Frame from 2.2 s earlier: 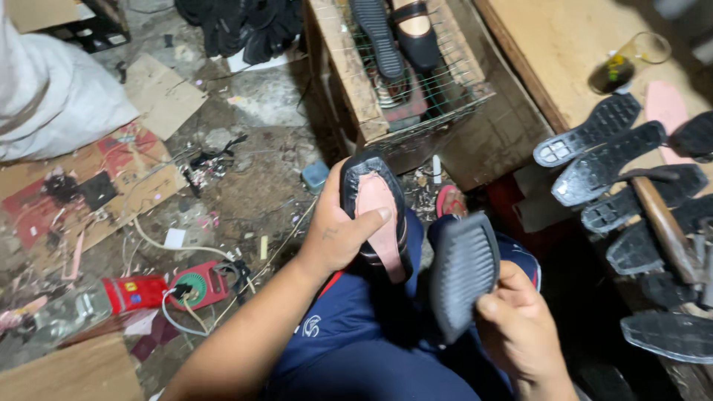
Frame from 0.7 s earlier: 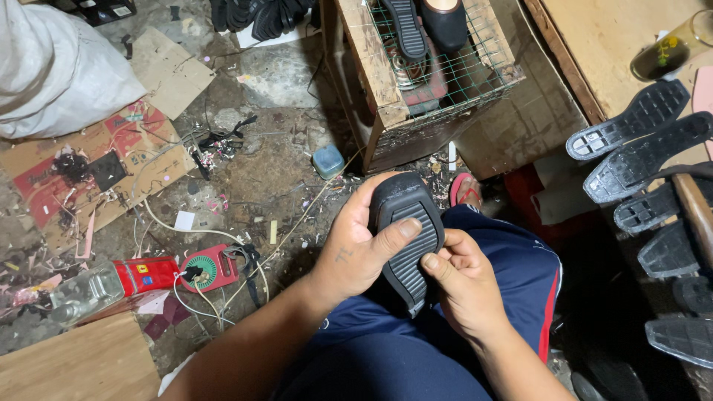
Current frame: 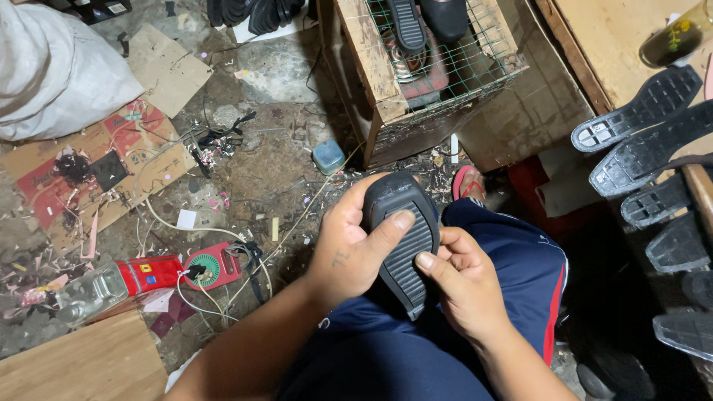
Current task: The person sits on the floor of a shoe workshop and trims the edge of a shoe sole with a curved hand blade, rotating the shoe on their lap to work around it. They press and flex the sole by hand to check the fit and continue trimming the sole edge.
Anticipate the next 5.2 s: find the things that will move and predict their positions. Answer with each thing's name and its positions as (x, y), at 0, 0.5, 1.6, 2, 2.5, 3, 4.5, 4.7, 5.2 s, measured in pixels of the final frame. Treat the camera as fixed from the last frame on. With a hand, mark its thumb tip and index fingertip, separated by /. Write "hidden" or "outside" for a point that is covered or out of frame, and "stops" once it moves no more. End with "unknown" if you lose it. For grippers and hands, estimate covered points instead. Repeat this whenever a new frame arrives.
black shoe with brown strap: (397, 238) (384, 208) (452, 251) (459, 253) (458, 250) (457, 263) (442, 266) (446, 267) (463, 258)
black ribbed rubber sole: (404, 244) (390, 190) (445, 273) (452, 274) (452, 271) (446, 284) (455, 294) (459, 296) (460, 291)
left hand: (405, 218)/(403, 183) (357, 128)/(364, 134) (392, 234)/(391, 207) (411, 256)/(411, 220) (442, 273)/(442, 228) (443, 286)/(470, 233) (475, 212)/(488, 228) (476, 218)/(492, 226) (485, 300)/(486, 222)
right hand: (424, 257)/(421, 236) (414, 263)/(434, 211) (514, 319)/(534, 293) (516, 307)/(528, 291) (518, 298)/(528, 283) (494, 325)/(512, 314) (479, 289)/(495, 264) (477, 293)/(495, 268) (477, 299)/(498, 272)

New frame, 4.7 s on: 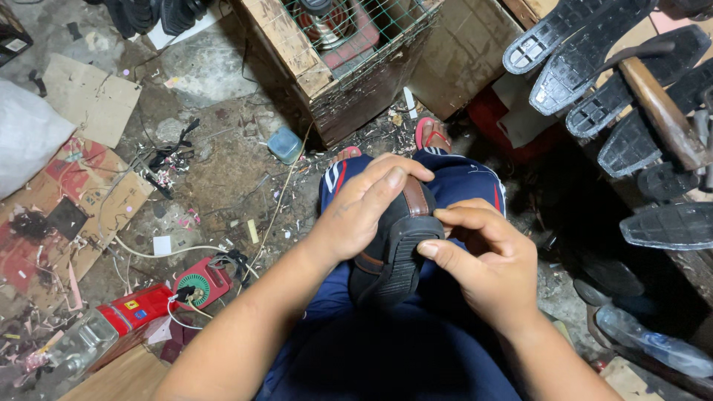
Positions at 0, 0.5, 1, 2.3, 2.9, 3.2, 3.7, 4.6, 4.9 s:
black shoe with brown strap: (388, 234) (401, 221) (399, 224) (394, 208) (392, 213) (392, 213) (401, 203) (403, 202) (396, 207)
black ribbed rubber sole: (405, 260) (405, 254) (413, 246) (396, 225) (400, 226) (400, 226) (401, 220) (401, 220) (394, 227)
left hand: (399, 177)/(425, 179) (426, 258)/(413, 178) (415, 252)/(414, 197) (343, 225)/(345, 195) (356, 233)/(355, 203) (356, 227)/(352, 201) (354, 213)/(351, 191) (356, 215)/(356, 192) (376, 231)/(353, 197)
right hand: (426, 251)/(437, 221) (427, 257)/(442, 224) (425, 255)/(432, 210) (384, 247)/(393, 202) (367, 234)/(374, 218) (365, 234)/(373, 213) (417, 226)/(428, 197) (407, 215)/(423, 204) (402, 225)/(410, 208)

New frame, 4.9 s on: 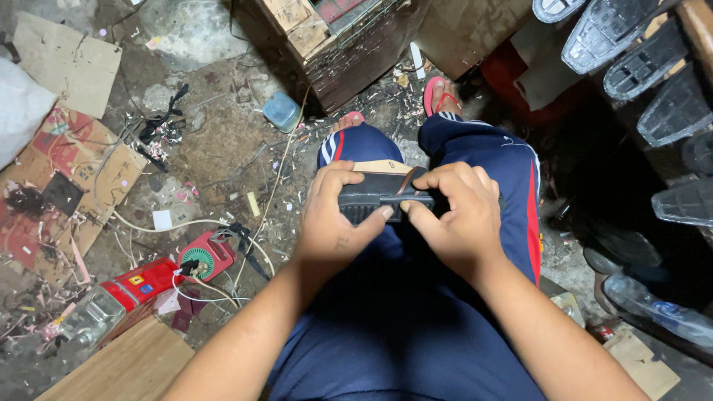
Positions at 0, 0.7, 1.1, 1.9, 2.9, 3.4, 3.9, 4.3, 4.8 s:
black shoe with brown strap: (403, 187) (420, 183) (424, 181) (428, 186) (434, 194) (435, 200) (427, 194) (425, 199) (426, 192)
black ribbed rubber sole: (401, 209) (418, 205) (428, 207) (430, 210) (436, 210) (436, 216) (436, 214) (433, 218) (435, 212)
left hand: (381, 213)/(355, 176) (395, 204)/(394, 169) (435, 202)/(418, 161) (435, 203)/(422, 174) (459, 232)/(459, 183) (469, 229)/(461, 193) (446, 227)/(447, 185) (443, 233)/(446, 187) (434, 224)/(437, 180)
right hand: (411, 206)/(420, 188) (454, 203)/(466, 182) (454, 195)/(470, 186) (453, 203)/(483, 177) (481, 217)/(497, 202) (479, 219)/(513, 203) (472, 217)/(491, 206) (472, 220)/(493, 210) (476, 214)/(492, 201)

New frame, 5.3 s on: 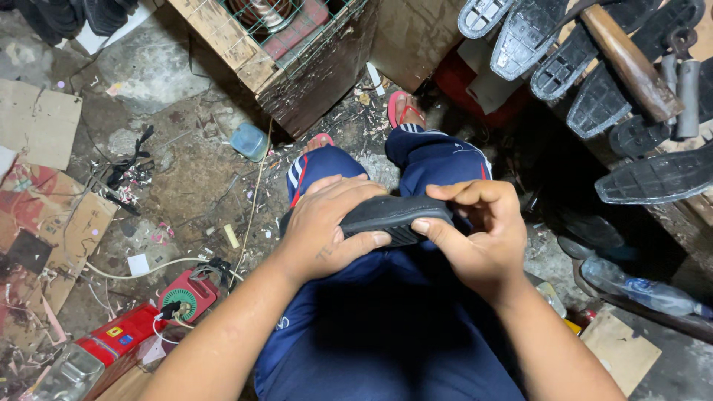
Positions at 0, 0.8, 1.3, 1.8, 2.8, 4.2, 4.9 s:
black shoe with brown strap: (374, 212) (371, 215) (369, 216) (375, 213) (386, 220) (384, 221) (377, 224)
black ribbed rubber sole: (385, 229) (383, 233) (371, 237) (376, 236) (386, 238) (382, 242) (376, 248)
left hand: (385, 243)/(381, 193) (380, 245)/(372, 192) (318, 214)/(309, 186) (361, 242)/(362, 219) (389, 236)/(389, 204) (356, 245)/(355, 207) (365, 237)/(352, 226)
right hand: (423, 226)/(460, 198) (423, 223)/(459, 169) (415, 256)/(401, 204) (395, 243)/(402, 220) (417, 249)/(428, 215) (402, 253)/(403, 219) (382, 239)/(392, 215)

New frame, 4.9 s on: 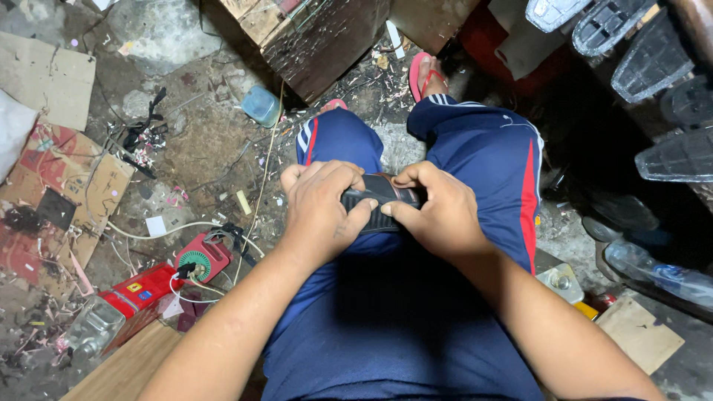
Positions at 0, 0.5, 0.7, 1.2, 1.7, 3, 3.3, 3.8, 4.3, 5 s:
black shoe with brown strap: (384, 193) (383, 190) (382, 191) (379, 198) (373, 198) (376, 202) (372, 201) (385, 201) (444, 177) (412, 184)
black ribbed rubber sole: (382, 217) (380, 210) (380, 211) (377, 219) (378, 219) (375, 223) (373, 223) (382, 223) (473, 179) (416, 200)
left hand: (371, 206)/(357, 193) (354, 205)/(348, 173) (351, 204)/(344, 186) (345, 209)/(335, 185) (361, 230)/(351, 171) (359, 217)/(360, 181) (360, 216)/(353, 182) (352, 216)/(346, 190) (426, 254)/(414, 146) (407, 215)/(431, 137)
right hand: (389, 209)/(402, 183) (382, 210)/(381, 181) (369, 205)/(376, 188) (363, 211)/(362, 179) (408, 205)/(399, 174) (386, 223)/(387, 189) (378, 214)/(387, 198) (370, 224)/(374, 180) (515, 157)/(485, 127) (489, 97)/(480, 131)

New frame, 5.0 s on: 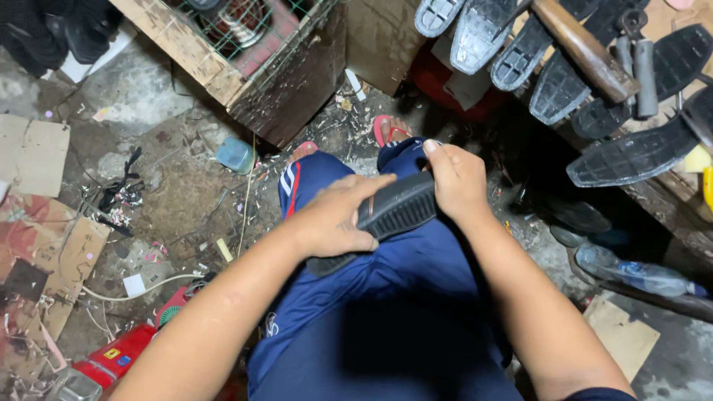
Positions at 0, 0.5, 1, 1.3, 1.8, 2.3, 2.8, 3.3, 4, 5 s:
black shoe with brown strap: (373, 214) (368, 196) (366, 192) (373, 195) (377, 195) (380, 195) (377, 199) (378, 202) (348, 250) (356, 245)
black ribbed rubber sole: (379, 228) (372, 209) (365, 177) (371, 180) (377, 180) (378, 182) (378, 185) (377, 190) (367, 234) (375, 233)
wooden-handled hammer with curved metal head: hidden hidden (562, 38) (578, 28) (470, 189) (572, 248) (505, 209) (515, 203) (524, 244) (431, 229)
left hand: (373, 243)/(384, 170) (344, 234)/(317, 197) (327, 179)/(315, 167) (337, 172)/(322, 159) (337, 184)/(324, 170) (334, 187)/(321, 173) (334, 188)/(320, 171) (338, 226)/(320, 176) (310, 190)/(320, 170) (308, 161)/(317, 191)
right hand: (427, 132)/(426, 161) (359, 168)/(386, 177) (534, 63)/(568, 23) (549, 58)/(607, 20) (466, 234)/(459, 200) (452, 253)/(450, 235) (494, 239)/(505, 231) (509, 256)/(512, 255) (490, 242)/(481, 224) (397, 230)/(410, 227)

